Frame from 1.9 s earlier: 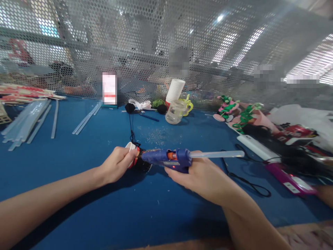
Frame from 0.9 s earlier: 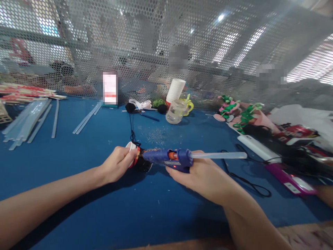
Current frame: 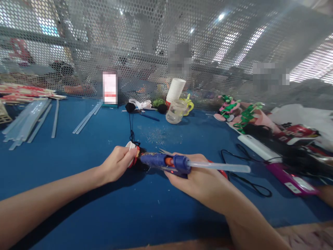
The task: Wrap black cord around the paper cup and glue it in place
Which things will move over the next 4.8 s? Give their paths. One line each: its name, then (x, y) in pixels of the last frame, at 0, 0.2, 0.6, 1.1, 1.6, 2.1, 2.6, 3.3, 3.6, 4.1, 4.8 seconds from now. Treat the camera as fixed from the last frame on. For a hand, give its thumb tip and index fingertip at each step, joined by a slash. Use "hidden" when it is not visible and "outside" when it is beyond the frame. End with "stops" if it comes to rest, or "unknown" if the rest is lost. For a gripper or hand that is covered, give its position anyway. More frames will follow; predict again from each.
blue hot glue gun: (170, 163) (166, 169) (173, 154) (171, 150) (172, 152) (174, 152) (174, 153) stops
right hand: (169, 169)/(173, 175) (167, 174)/(171, 179) (171, 165)/(178, 173) (170, 161)/(177, 171) (171, 161)/(178, 173) (172, 162)/(181, 175) (172, 164)/(181, 175) (173, 165)/(183, 177) (172, 165)/(182, 177) (172, 165)/(179, 176) (172, 167)/(179, 180)

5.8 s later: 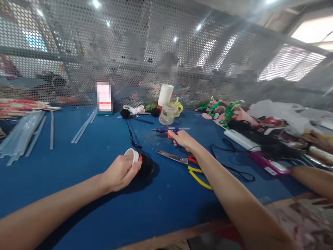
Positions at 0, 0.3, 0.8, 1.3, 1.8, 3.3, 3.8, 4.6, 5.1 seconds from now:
paper cup wrapped in black cord: (142, 163) (142, 163) (142, 163) (141, 162) (146, 167) (145, 169) (148, 170) stops
blue hot glue gun: (168, 131) (168, 135) (173, 135) stops
black cord: (133, 140) (133, 140) (137, 133) (141, 138) (146, 135) (145, 138) stops
left hand: (139, 162)/(131, 177) (139, 164)/(132, 178) (139, 165)/(133, 179) (136, 159)/(131, 174) (140, 162)/(131, 177) (143, 157)/(136, 171) (144, 161)/(133, 175) (142, 164)/(131, 178) (141, 162)/(130, 177)
right hand: (168, 132)/(172, 140) (167, 134)/(167, 137) (142, 130)/(140, 131) (141, 134)/(145, 149) (142, 149)/(136, 150) (150, 144)/(153, 150) (147, 148)/(151, 154) (144, 152)/(150, 158) (142, 152)/(149, 159)

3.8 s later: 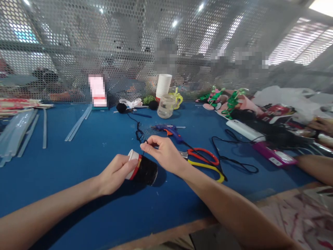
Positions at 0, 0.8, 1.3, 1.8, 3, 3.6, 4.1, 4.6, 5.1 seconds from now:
paper cup wrapped in black cord: (143, 168) (143, 170) (141, 170) (141, 170) (136, 159) (133, 155) stops
blue hot glue gun: (170, 131) (170, 131) (170, 131) (170, 131) (170, 131) (167, 130) (168, 117) (163, 141) (161, 147)
left hand: (138, 159)/(127, 174) (137, 162)/(125, 177) (135, 160)/(124, 176) (134, 164)/(122, 180) (138, 155)/(131, 165) (131, 148)/(131, 160) (129, 149)/(125, 161) (129, 147)/(125, 159) (129, 146)/(127, 159)
right hand: (141, 144)/(146, 151) (139, 149)/(145, 154) (137, 149)/(145, 155) (136, 149)/(143, 155) (132, 177)/(128, 148) (170, 135)/(171, 136) (169, 128)/(170, 125) (159, 151)/(160, 156) (158, 156)/(166, 165)

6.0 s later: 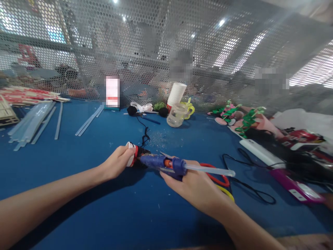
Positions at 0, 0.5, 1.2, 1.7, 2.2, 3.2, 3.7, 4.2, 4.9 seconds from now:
paper cup wrapped in black cord: (137, 156) (137, 155) (137, 157) (138, 157) (140, 159) stops
blue hot glue gun: (168, 165) (166, 168) (169, 164) (170, 164) (174, 160) (176, 158) (176, 158) (176, 156) (175, 160)
left hand: (135, 149)/(134, 158) (135, 148)/(136, 159) (137, 149)/(134, 161) (136, 150)/(132, 162) (137, 154)/(132, 165) (138, 160)/(132, 171) (138, 160)/(132, 172) (138, 162)/(131, 173) (137, 158)/(130, 168)
right hand: (165, 171)/(167, 175) (165, 172)/(163, 176) (168, 169)/(169, 173) (168, 169)/(167, 172) (170, 166)/(171, 172) (173, 166)/(183, 176) (173, 166)/(183, 177) (172, 164)/(181, 175) (171, 165)/(173, 172)

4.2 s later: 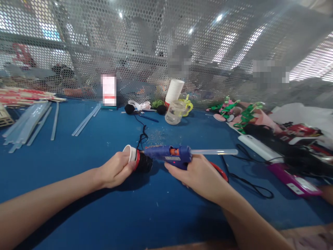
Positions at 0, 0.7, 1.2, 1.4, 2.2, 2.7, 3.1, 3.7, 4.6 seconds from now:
paper cup wrapped in black cord: (139, 160) (137, 159) (137, 158) (137, 158) (136, 155) (136, 155) (137, 157) (138, 164) (141, 169)
blue hot glue gun: (173, 154) (172, 158) (172, 159) (172, 160) (168, 166) (165, 168) (180, 130) (168, 137) (176, 139)
black cord: (143, 135) (143, 135) (143, 135) (143, 135) (143, 135) (143, 135) (143, 135) (143, 135) (154, 132)
left hand: (135, 161)/(128, 172) (134, 157)/(127, 168) (134, 157)/(128, 167) (134, 155)/(128, 166) (134, 151)/(127, 164) (134, 150)/(129, 163) (133, 154)/(125, 165) (136, 171)/(127, 181) (139, 155)/(131, 169)
right hand: (169, 163)/(178, 173) (168, 163)/(171, 170) (169, 166)/(172, 174) (169, 167)/(171, 174) (166, 173)/(162, 174) (164, 175)/(165, 179) (175, 137)/(176, 142) (168, 136)/(170, 142) (161, 131)/(161, 139)

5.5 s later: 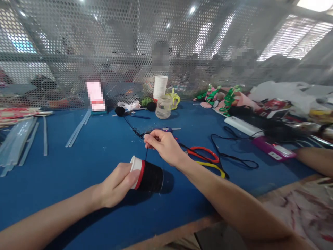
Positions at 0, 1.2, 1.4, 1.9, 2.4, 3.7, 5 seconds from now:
paper cup wrapped in black cord: (147, 175) (147, 178) (148, 178) (148, 180) (135, 157) (133, 158) (136, 160)
black cord: (141, 135) (135, 141) (136, 141) (135, 143) (127, 138) stops
left hand: (139, 169)/(129, 184) (137, 176)/(129, 194) (137, 176)/(128, 192) (137, 176)/(129, 192) (127, 148)/(129, 162) (132, 145)/(134, 157) (132, 151)/(127, 165)
right hand: (145, 135)/(146, 143) (136, 153)/(140, 159) (135, 155)/(140, 161) (135, 161)/(141, 167) (141, 135)/(135, 147) (135, 173)/(131, 149) unknown

